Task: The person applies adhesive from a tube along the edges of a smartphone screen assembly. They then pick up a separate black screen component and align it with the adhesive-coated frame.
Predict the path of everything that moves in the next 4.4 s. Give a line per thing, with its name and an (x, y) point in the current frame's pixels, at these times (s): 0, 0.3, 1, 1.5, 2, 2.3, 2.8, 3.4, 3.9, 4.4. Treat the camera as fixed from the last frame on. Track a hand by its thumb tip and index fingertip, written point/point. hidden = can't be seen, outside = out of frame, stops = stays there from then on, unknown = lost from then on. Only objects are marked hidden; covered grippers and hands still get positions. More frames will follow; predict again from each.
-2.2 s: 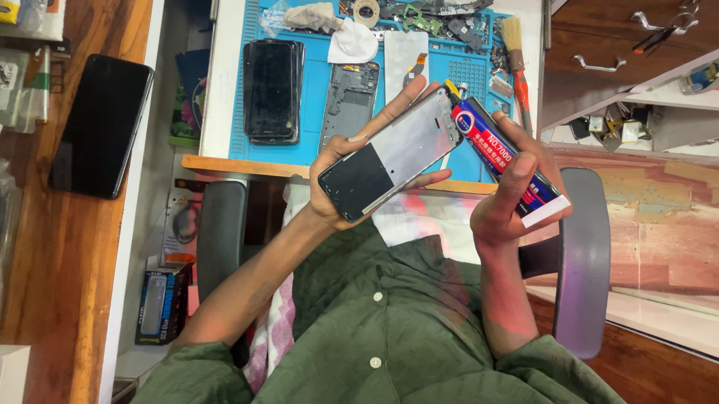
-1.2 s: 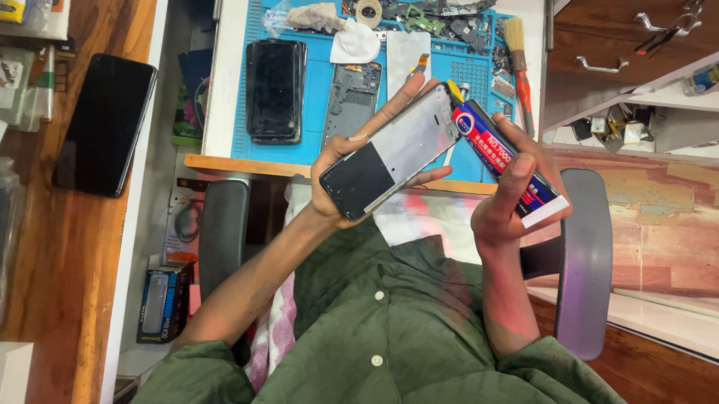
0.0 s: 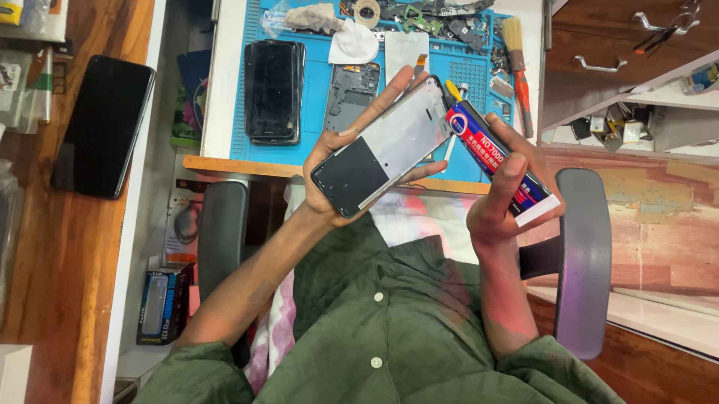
silver and black phone frame: (382, 147) (379, 145) (379, 145) (375, 141) (380, 145) (374, 139) (375, 142) (379, 143) (373, 138) (370, 137)
left hand: (344, 132)/(406, 70) (341, 131)/(402, 68) (339, 132)/(400, 68) (340, 129)/(395, 62) (342, 135)/(402, 67) (338, 129)/(392, 62) (340, 134)/(394, 64) (345, 145)/(400, 66) (335, 137)/(391, 60) (330, 135)/(389, 59)

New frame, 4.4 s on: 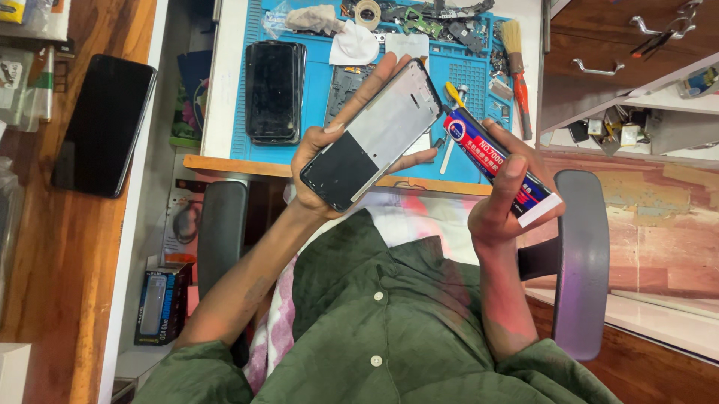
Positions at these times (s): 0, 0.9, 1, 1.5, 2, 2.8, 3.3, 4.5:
silver and black phone frame: (372, 136) (368, 135) (366, 134) (366, 133) (350, 136) (424, 133) (390, 147) (369, 135)
red and blue adhesive tube: (500, 165) (498, 164) (496, 165) (495, 162) (459, 134) (480, 127) (452, 103) (428, 154)
left hand: (331, 133)/(391, 58) (326, 132)/(386, 58) (325, 131)/(385, 57) (326, 134)/(385, 56) (369, 174)/(277, 72) (373, 198)/(275, 114) (351, 122)/(423, 120) (361, 87)/(404, 54)
right hand: (517, 155)/(498, 128) (514, 153)/(495, 129) (513, 154)/(494, 130) (511, 154)/(493, 131) (503, 147)/(465, 123) (511, 113)/(465, 93) (510, 88)/(446, 79) (449, 138)/(416, 112)

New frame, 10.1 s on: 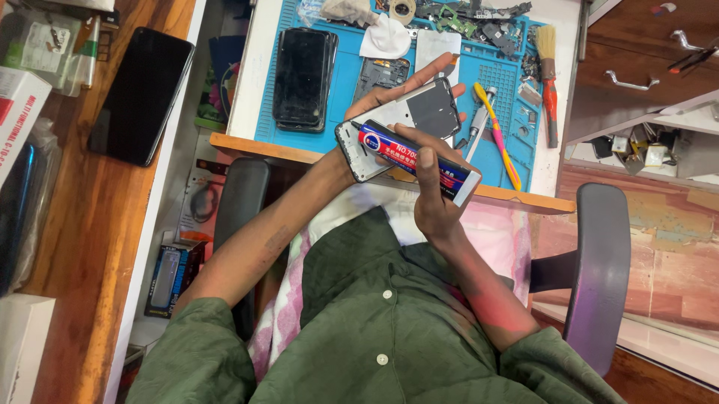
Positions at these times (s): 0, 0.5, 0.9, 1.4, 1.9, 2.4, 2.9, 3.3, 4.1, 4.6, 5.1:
silver and black phone frame: (398, 129) (398, 129) (399, 128) (399, 128) (397, 128) (397, 128) (397, 127) (397, 128) (397, 126) (400, 86) (406, 72)
red and blue adhesive tube: (417, 159) (412, 162) (415, 161) (420, 157) (415, 161) (417, 159) (421, 157) (419, 158) (420, 157) (450, 96) (449, 77)
left hand: (409, 86)/(448, 57) (407, 90)/(449, 58) (408, 88)/(446, 55) (407, 84)/(447, 57) (409, 83)/(446, 54) (406, 83)/(444, 54) (402, 84)/(446, 55) (408, 85)/(445, 55) (402, 84)/(446, 54) (396, 37)/(443, 5) (405, 22)/outside
right hand: (424, 149)/(402, 131) (422, 153)/(399, 133) (422, 151)/(401, 130) (426, 147)/(406, 128) (424, 152)/(404, 131) (425, 150)/(404, 130) (430, 147)/(410, 126) (426, 149)/(407, 129) (427, 149)/(406, 128) (471, 83)/(442, 67) (450, 59)/(434, 50)

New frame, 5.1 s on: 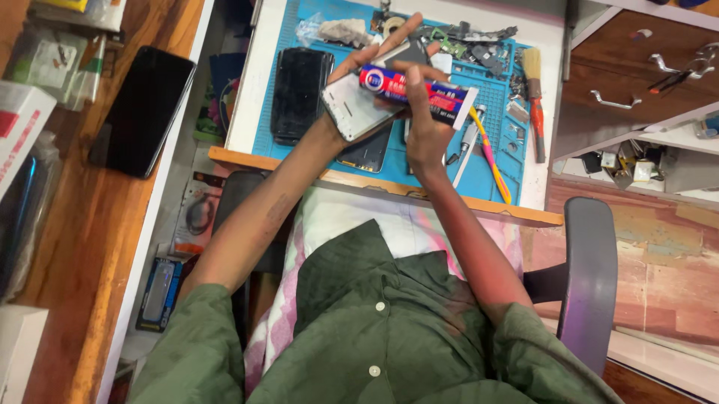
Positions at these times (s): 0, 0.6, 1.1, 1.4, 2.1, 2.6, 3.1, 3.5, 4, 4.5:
red and blue adhesive tube: (416, 92) (402, 100) (403, 103) (396, 108) (400, 109) (393, 114) (401, 108) stops
right hand: (414, 76)/(401, 68) (401, 84)/(387, 77) (411, 85)/(386, 82) (400, 92)/(380, 87) (399, 92)/(384, 84) (394, 97)/(379, 89) (400, 92)/(386, 83) stops

